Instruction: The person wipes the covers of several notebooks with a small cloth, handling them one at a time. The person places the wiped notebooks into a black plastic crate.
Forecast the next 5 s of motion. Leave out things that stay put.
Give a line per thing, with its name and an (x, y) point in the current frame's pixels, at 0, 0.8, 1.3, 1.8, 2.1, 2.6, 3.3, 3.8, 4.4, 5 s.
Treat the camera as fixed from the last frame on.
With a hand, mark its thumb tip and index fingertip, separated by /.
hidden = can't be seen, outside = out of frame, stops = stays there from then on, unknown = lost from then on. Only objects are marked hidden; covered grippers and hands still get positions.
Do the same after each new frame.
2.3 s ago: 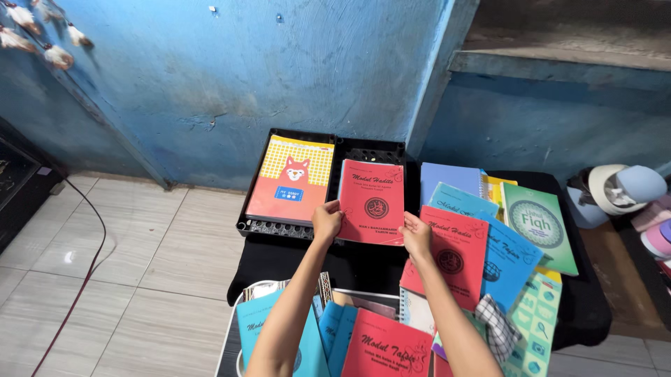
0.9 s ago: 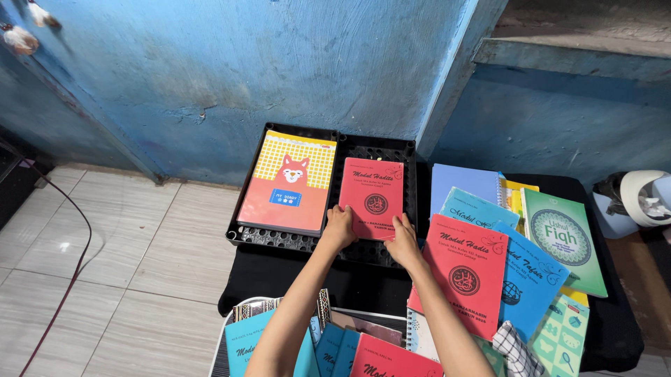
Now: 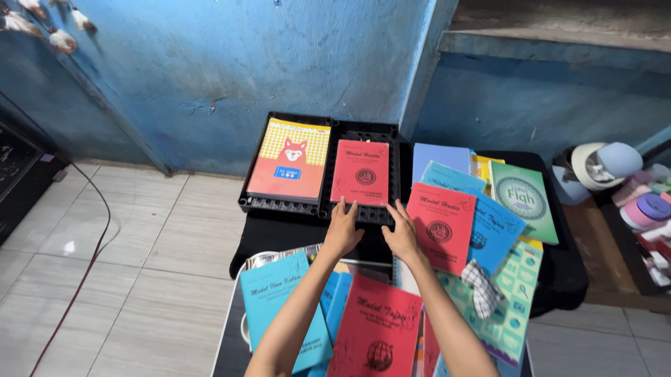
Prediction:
red Modul Hadis notebook: (437, 227) (437, 227) (439, 232) (439, 230) (439, 232) (442, 243) (389, 291) (388, 291) (387, 287) (386, 286)
small white checkered cloth: (481, 288) (481, 288) (481, 288) (481, 288) (481, 288) (481, 288) (481, 288) (481, 288) (479, 284) (368, 311)
left hand: (361, 234)/(354, 201) (370, 318)/(359, 282) (402, 273)/(395, 250) (410, 246)/(397, 233) (409, 246)/(403, 237) (406, 275)/(408, 254) (355, 309)/(355, 287) (352, 304)/(353, 284) (353, 298)/(354, 278) (353, 297)/(355, 277)
right hand: (384, 228)/(388, 205) (403, 314)/(408, 291) (457, 287)/(466, 267) (458, 270)/(472, 251) (466, 270)/(479, 252) (474, 283)/(474, 267) (424, 324)/(422, 304) (424, 322)/(428, 306) (482, 302)/(482, 282) (382, 335)/(367, 317)

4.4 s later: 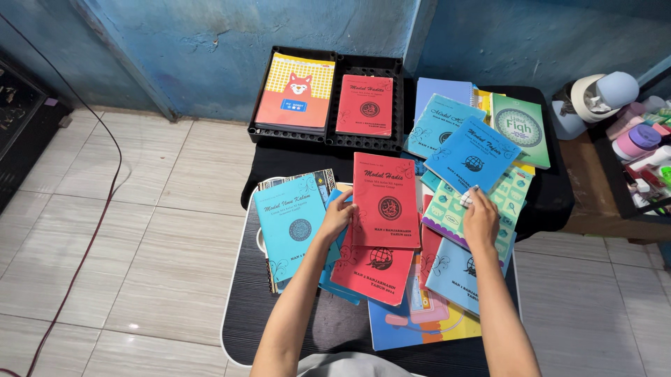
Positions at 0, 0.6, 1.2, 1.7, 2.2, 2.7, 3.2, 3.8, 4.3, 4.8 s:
small white checkered cloth: (470, 197) (368, 217) (389, 226) (373, 228) (369, 206) (379, 179) (392, 169) (381, 177) (362, 180) (363, 196)
left hand: (354, 205)/(356, 189) (355, 205)/(357, 188) (354, 207)/(355, 188) (346, 209)/(347, 194) (344, 208)/(342, 188) stops
right hand: (471, 203)/(472, 186) (381, 226)/(368, 210) (399, 236)/(384, 221) (378, 238)/(364, 223) (375, 215)/(363, 198) (384, 186)/(375, 171) (399, 176)/(391, 164) (387, 182)/(376, 169) (367, 190)/(357, 174) (368, 206)/(357, 190)

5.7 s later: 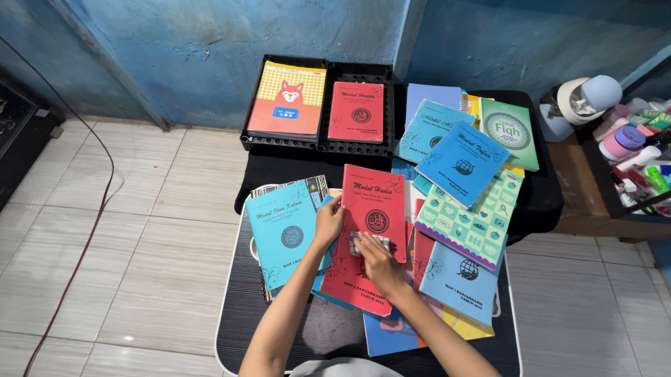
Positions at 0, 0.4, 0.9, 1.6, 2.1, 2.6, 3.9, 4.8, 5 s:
red Modul Hadis notebook: (374, 214) (376, 213) (378, 213) (380, 207) (364, 182) (367, 185) (374, 207) stops
small white checkered cloth: (366, 244) (393, 229) (460, 190) (463, 207) (463, 207) (463, 207) (463, 207) (452, 201) (454, 202)
left hand: (344, 205)/(343, 194) (350, 201)/(350, 195) (350, 201)/(352, 195) (354, 195)/(354, 182) (352, 188)/(344, 172) (349, 186)/(341, 167) (346, 207)/(347, 195) stops
right hand: (370, 255)/(357, 238) (403, 238)/(395, 220) (467, 200)/(465, 181) (429, 210)/(436, 188) (385, 223)/(384, 192) (400, 213)/(397, 192) (405, 236)/(410, 218) (448, 209)/(455, 193) (453, 208)/(452, 196)

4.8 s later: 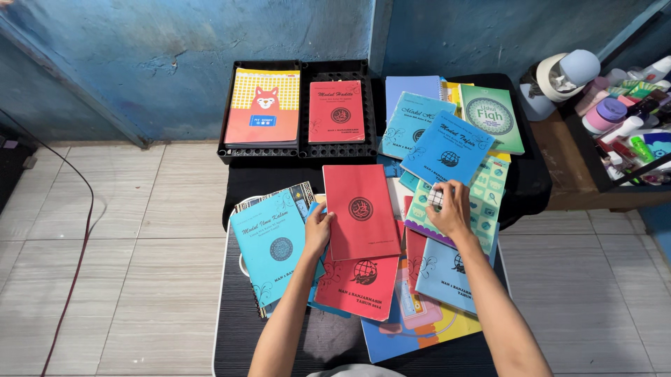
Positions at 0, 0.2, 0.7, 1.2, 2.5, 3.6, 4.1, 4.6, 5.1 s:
small white checkered cloth: (437, 196) (439, 197) (337, 231) (365, 241) (360, 219) (357, 199) (363, 184) (374, 178) (350, 200)
right hand: (434, 204)/(439, 187) (438, 202)/(437, 191) (344, 241)/(331, 227) (378, 251)/(361, 234) (370, 227)/(354, 214) (368, 207)/(355, 192) (371, 191)/(362, 175) (382, 184)/(375, 171) (359, 208)/(347, 192)

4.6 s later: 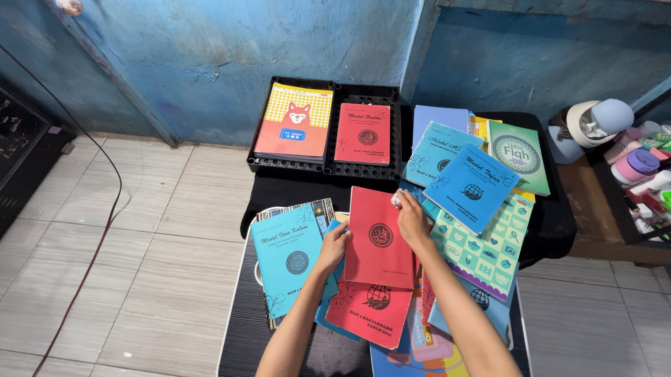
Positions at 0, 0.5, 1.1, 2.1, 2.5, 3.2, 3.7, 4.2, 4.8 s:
small white checkered cloth: (398, 199) (373, 219) (372, 208) (361, 223) (379, 229) (389, 251) (434, 227) (463, 219) (473, 234)
right hand: (405, 206)/(400, 192) (381, 227)/(371, 210) (380, 216)/(370, 199) (369, 231)/(360, 214) (384, 239)/(375, 220) (396, 260)/(386, 241) (439, 236)/(435, 218) (468, 229)/(467, 210) (443, 228)/(458, 209)

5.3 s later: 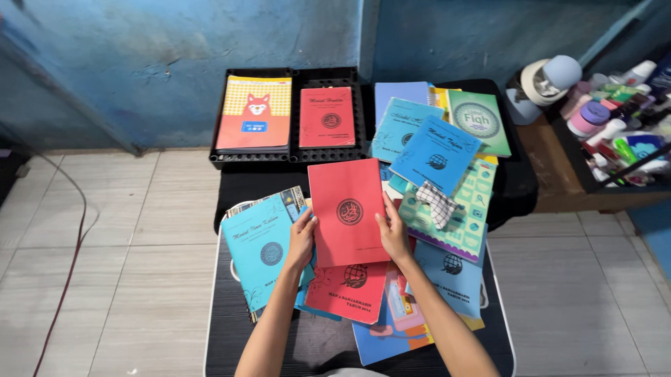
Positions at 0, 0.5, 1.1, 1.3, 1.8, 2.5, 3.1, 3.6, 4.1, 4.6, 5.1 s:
red Modul Hadis notebook: (349, 213) (347, 208) (352, 212) (345, 210) (334, 208) (343, 189) (355, 208) (351, 220) (350, 199) (332, 123) (328, 112)
left hand: (316, 218)/(318, 204) (313, 215)/(316, 200) (307, 195)/(306, 180) (300, 192)/(300, 182) (297, 197)/(298, 188) (324, 212)/(321, 200) (331, 227)/(324, 212) (324, 238)/(319, 225) (318, 224)/(315, 209) (305, 145)/(301, 135) (301, 126)/(303, 127)
right hand: (377, 215)/(385, 193) (378, 229)/(383, 206) (386, 218)/(386, 201) (375, 224)/(378, 207) (351, 248)/(356, 218) (381, 210)/(377, 195) (382, 232)/(377, 226) (383, 249)/(384, 232) (384, 232)/(385, 211) (365, 151)/(367, 135) (355, 133)/(355, 120)

